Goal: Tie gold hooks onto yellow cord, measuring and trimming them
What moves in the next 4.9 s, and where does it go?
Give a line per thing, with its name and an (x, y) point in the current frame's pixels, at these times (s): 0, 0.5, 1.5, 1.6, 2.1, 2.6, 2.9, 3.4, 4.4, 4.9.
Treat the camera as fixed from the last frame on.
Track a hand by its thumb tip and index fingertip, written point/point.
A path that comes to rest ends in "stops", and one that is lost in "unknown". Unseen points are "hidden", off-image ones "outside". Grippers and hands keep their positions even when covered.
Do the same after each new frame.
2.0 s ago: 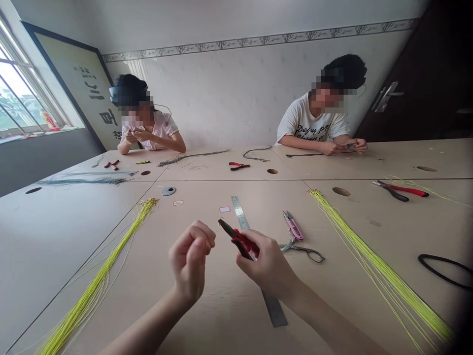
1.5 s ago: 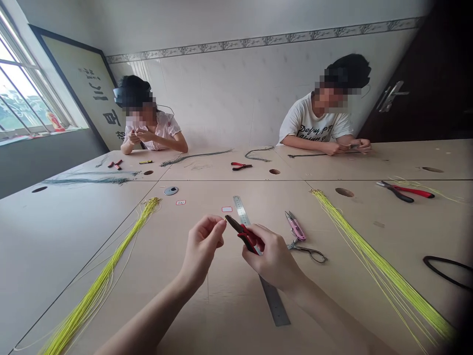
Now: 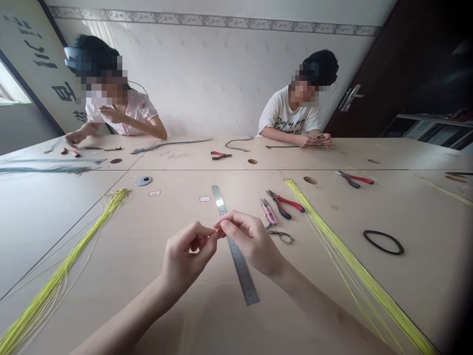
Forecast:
steel ruler: (235, 248) (235, 248) (235, 248) (235, 248) (235, 248) (235, 248) (235, 248) (228, 265) hidden hidden
yellow cord with gold hook: (217, 230) (216, 229) (217, 225) (217, 225) (216, 223) (217, 227) (218, 225) (210, 219) (200, 213) (187, 210)
left hand: (213, 234)/(213, 244) (213, 232)/(212, 243) (218, 226)/(216, 240) (217, 227)/(216, 239) (215, 224)/(214, 238) (218, 229)/(216, 239) (216, 227)/(216, 236) (211, 219)/(210, 229) (202, 213)/(203, 222) (190, 209)/(192, 217)
right hand: (220, 222)/(213, 232) (219, 227)/(214, 233) (220, 223)/(217, 230) (220, 224)/(217, 230) (224, 218)/(221, 225) (222, 226)/(223, 235) (224, 222)/(223, 230) (223, 242)/(230, 252) unknown

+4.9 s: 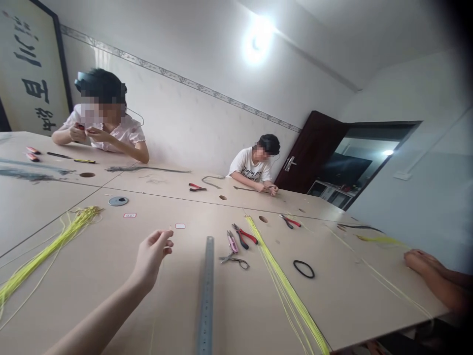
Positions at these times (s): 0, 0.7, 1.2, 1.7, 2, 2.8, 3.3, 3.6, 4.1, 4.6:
steel ruler: hidden (274, 234) (263, 231) (268, 231) (245, 236) (240, 240) (237, 241) stops
yellow cord with gold hook: (172, 233) (184, 241) (188, 244) (190, 246) (199, 251) (206, 255) stops
left hand: (176, 231)/(175, 239) (186, 237)/(184, 246) (190, 243)/(184, 262) (193, 243)/(187, 260) (200, 250)/(194, 265) (205, 255)/(201, 267) (205, 256)/(198, 268) (206, 257)/(197, 271) (206, 254)/(199, 269) (207, 257)/(205, 266)

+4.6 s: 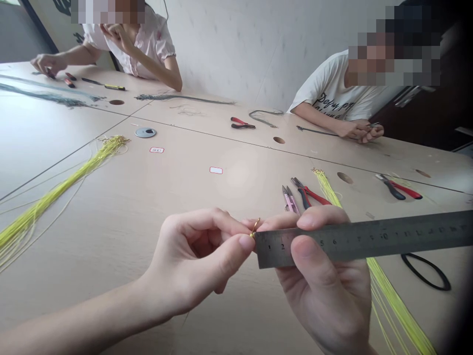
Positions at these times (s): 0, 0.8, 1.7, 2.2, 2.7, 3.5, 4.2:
left hand: (255, 238)/(249, 262) (259, 239)/(248, 261) (250, 233)/(242, 260) (251, 229)/(240, 259) (251, 232)/(235, 261) (252, 232)/(233, 262) (254, 235)/(235, 267)
right hand: (303, 235)/(315, 232) (302, 237)/(317, 232) (301, 244)/(317, 235) (296, 244)/(317, 235) (296, 243)/(317, 232) (295, 244)/(312, 235) (304, 248)/(311, 243)

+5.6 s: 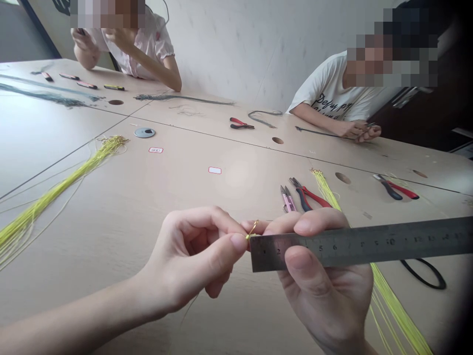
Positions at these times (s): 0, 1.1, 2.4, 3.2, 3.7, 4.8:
steel ruler: hidden hidden (372, 195) (233, 198) stops
metal scissors: hidden hidden hidden (340, 239) (340, 239) (302, 219)
yellow cord with gold hook: (250, 236) (249, 236) (249, 235) (247, 241) (241, 238) (228, 207)
left hand: (248, 233)/(242, 264) (247, 232)/(242, 262) (249, 233)/(242, 254) (257, 242)/(239, 260) (244, 232)/(232, 252) (230, 206)/(222, 222)
right hand: (296, 249)/(310, 234) (295, 247)/(310, 236) (280, 205)/(277, 204) (236, 221)/(240, 222) (284, 195)/(290, 198) (275, 228)/(281, 227)

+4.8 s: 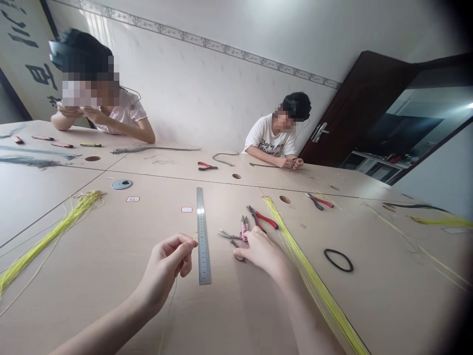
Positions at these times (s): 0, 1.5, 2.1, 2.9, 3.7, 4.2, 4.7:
metal scissors: (234, 240) (184, 237) (181, 263) (181, 267) stops
right hand: (239, 252)/(244, 250) (212, 244)/(214, 227) (197, 304)/(209, 300) (195, 305)/(212, 302) (194, 307)/(214, 304) stops

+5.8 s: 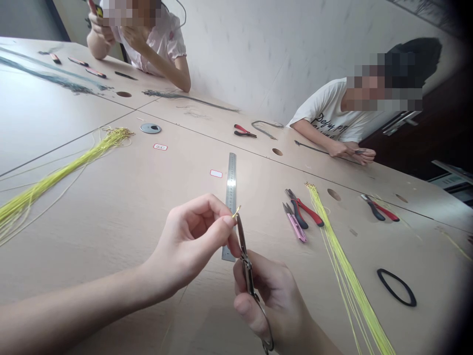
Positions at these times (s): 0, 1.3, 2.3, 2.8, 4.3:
left hand: (236, 214)/(231, 231) (237, 216)/(232, 232) (237, 220)/(229, 238) (238, 220)/(229, 238) (240, 231)/(228, 247)
right hand: (227, 301)/(249, 299) (225, 297)/(251, 298) (225, 278)/(257, 293) (224, 280)/(259, 296) (233, 279)/(256, 290)

